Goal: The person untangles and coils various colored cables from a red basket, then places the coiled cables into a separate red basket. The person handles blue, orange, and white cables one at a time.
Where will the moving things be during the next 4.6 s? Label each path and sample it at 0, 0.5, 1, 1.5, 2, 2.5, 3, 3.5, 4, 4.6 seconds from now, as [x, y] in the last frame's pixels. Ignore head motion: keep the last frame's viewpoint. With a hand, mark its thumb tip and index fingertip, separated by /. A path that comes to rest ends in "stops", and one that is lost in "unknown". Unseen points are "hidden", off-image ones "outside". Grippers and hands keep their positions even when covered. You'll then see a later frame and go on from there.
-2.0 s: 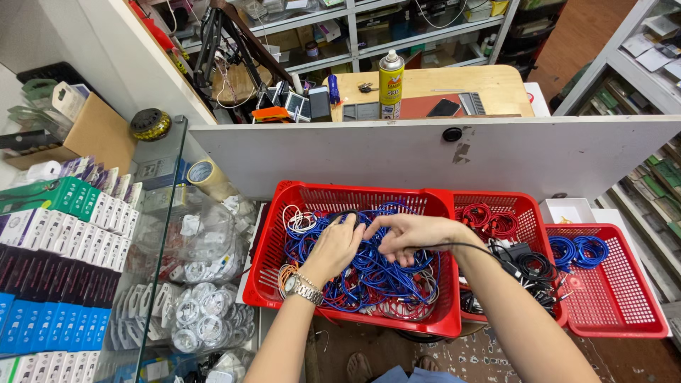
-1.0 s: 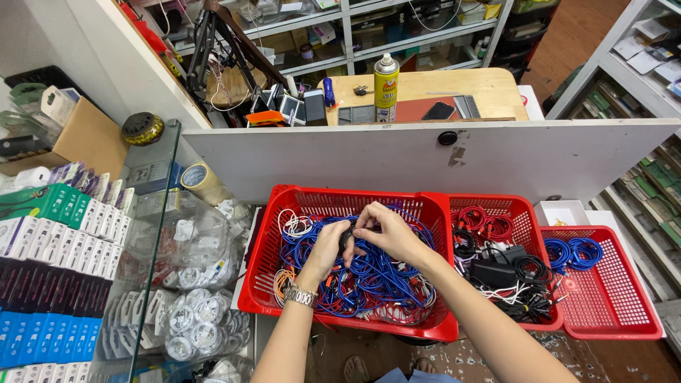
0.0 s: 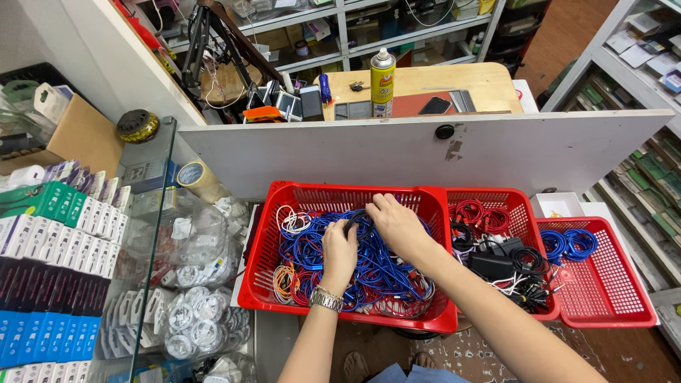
black USB cable: [354, 221] [364, 225] [366, 228] [363, 232] [378, 235] [373, 239] [376, 237] [386, 241] [406, 232] [471, 235]
left hand: [356, 224]/[352, 226] [359, 227]/[364, 225] [361, 234]/[363, 233] [354, 228]/[347, 232] [371, 233]/[374, 240] [364, 229]/[354, 232] [371, 233]/[370, 242] [375, 231]/[379, 245] [391, 219]/[394, 230] [458, 227]/[456, 222]
right hand: [376, 221]/[373, 210] [381, 214]/[367, 207] [396, 214]/[387, 215] [385, 234]/[376, 231] [395, 233]/[391, 229] [395, 243]/[398, 242] [389, 235]/[390, 237] [389, 240]/[384, 232] [428, 233]/[422, 236] [477, 236]/[474, 222]

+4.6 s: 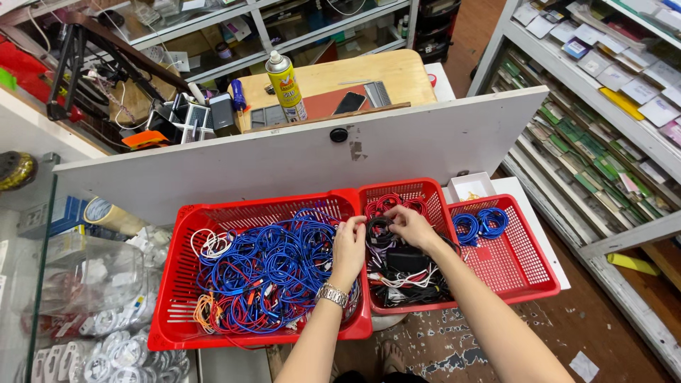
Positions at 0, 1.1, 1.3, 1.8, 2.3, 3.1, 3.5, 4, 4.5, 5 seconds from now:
orange USB cable: [206, 313] [202, 320] [224, 305] [206, 273] [240, 253] [268, 243] [260, 239] [261, 232] [258, 245] [294, 261]
left hand: [363, 227]/[363, 221] [211, 283]/[211, 280] [206, 304]/[202, 300] [186, 268]/[191, 267] [211, 258]/[219, 259] [237, 250]/[241, 240] [238, 254]/[241, 247] [232, 250]/[236, 246] [223, 242]/[228, 231] [207, 261]/[218, 251]
right hand: [390, 229]/[386, 215] [271, 266]/[270, 259] [252, 290]/[252, 284] [205, 264]/[207, 254] [237, 248]/[238, 241] [293, 238]/[287, 245] [325, 215]/[320, 218] [336, 211]/[329, 213] [295, 249]/[289, 252] [354, 196]/[356, 193]

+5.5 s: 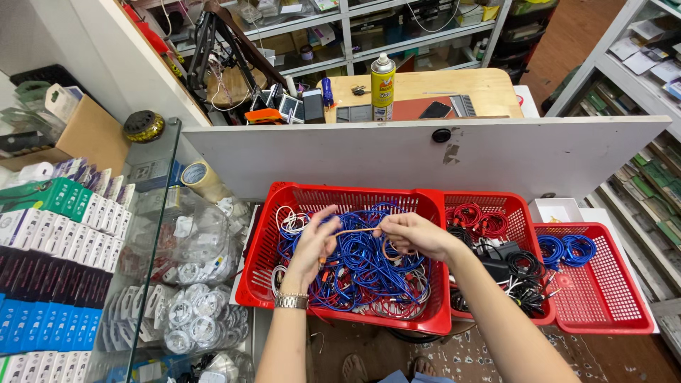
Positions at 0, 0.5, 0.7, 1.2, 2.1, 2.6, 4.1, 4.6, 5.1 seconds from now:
orange USB cable: [362, 231] [354, 229] [352, 243] [358, 225] [352, 207] [369, 239] [372, 225] [369, 218] [379, 223]
left hand: [333, 221]/[336, 211] [312, 192]/[325, 187] [337, 208]/[345, 205] [330, 202]/[337, 204] [330, 189]/[341, 192] [363, 234]/[362, 256] [366, 221]/[377, 210] [361, 213]/[360, 203] [368, 217]/[373, 207]
right hand: [380, 226]/[375, 238] [350, 239]/[338, 246] [351, 255]/[354, 255] [372, 220]/[365, 230] [370, 224]/[362, 233] [389, 231]/[385, 226] [384, 214]/[381, 219] [387, 225]/[388, 222] [390, 222]/[383, 216]

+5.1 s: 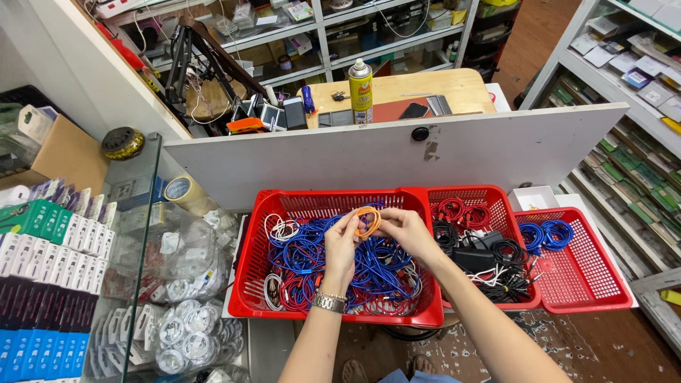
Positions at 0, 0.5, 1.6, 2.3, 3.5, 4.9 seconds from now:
orange USB cable: [366, 221] [365, 215] [360, 211] [375, 206] [455, 225] [447, 231]
left hand: [355, 217]/[359, 207] [358, 209]/[359, 202] [348, 207]/[346, 192] [366, 214]/[364, 199] [434, 219]/[434, 218] [274, 263]/[273, 264]
right hand: [377, 220]/[369, 214] [389, 217]/[383, 218] [390, 214]/[383, 212] [372, 215]/[370, 211] [460, 220]/[455, 213] [324, 241]/[320, 238]

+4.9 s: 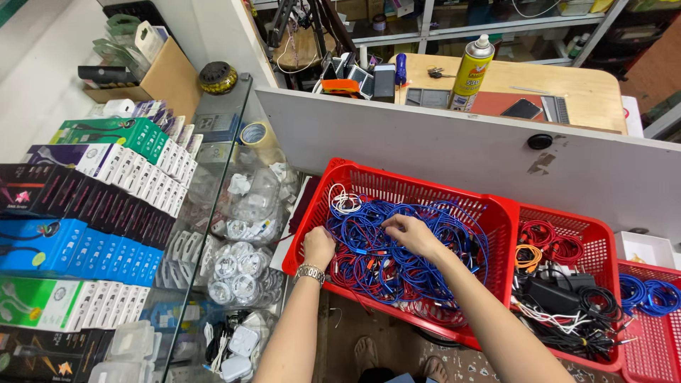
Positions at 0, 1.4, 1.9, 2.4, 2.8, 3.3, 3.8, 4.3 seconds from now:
blue USB cable: hidden [408, 252] [434, 200] [393, 174] [437, 199] [462, 196] [418, 210] [448, 190]
left hand: [330, 236]/[328, 236] [370, 233]/[361, 222] [438, 246]/[447, 227] [375, 138]/[392, 156] [444, 230]/[447, 228] [476, 238]/[455, 233] [383, 177]/[403, 179] [349, 201]/[346, 200]
right hand: [389, 230]/[384, 226] [420, 251]/[424, 254] [453, 158]/[430, 158] [433, 214]/[424, 217] [452, 178]/[445, 186] [480, 173]/[469, 179] [453, 217]/[455, 211] [509, 181]/[496, 195]

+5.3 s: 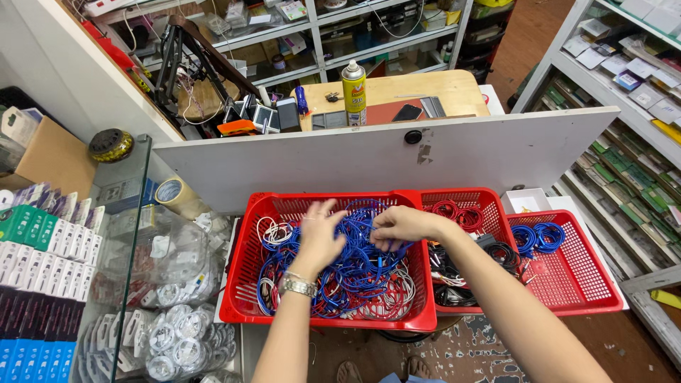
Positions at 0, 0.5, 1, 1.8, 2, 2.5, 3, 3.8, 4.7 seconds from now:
blue USB cable: [367, 226] [353, 232] [352, 226] [394, 259] [382, 228] [382, 227] [373, 202] [323, 203] [361, 224]
left hand: [344, 233]/[345, 210] [344, 222]/[345, 227] [356, 238]/[344, 241] [360, 244]/[363, 248] [372, 221]/[375, 223] [372, 226]/[366, 230] [346, 218]/[350, 230] [338, 199]/[342, 206] [362, 224]/[369, 245]
right hand: [374, 238]/[376, 244] [361, 249]/[359, 240] [360, 222]/[361, 221] [445, 238]/[443, 232] [383, 239]/[377, 249] [395, 233]/[389, 238] [404, 198]/[399, 204] [367, 277]/[364, 283] [394, 204]/[388, 203]

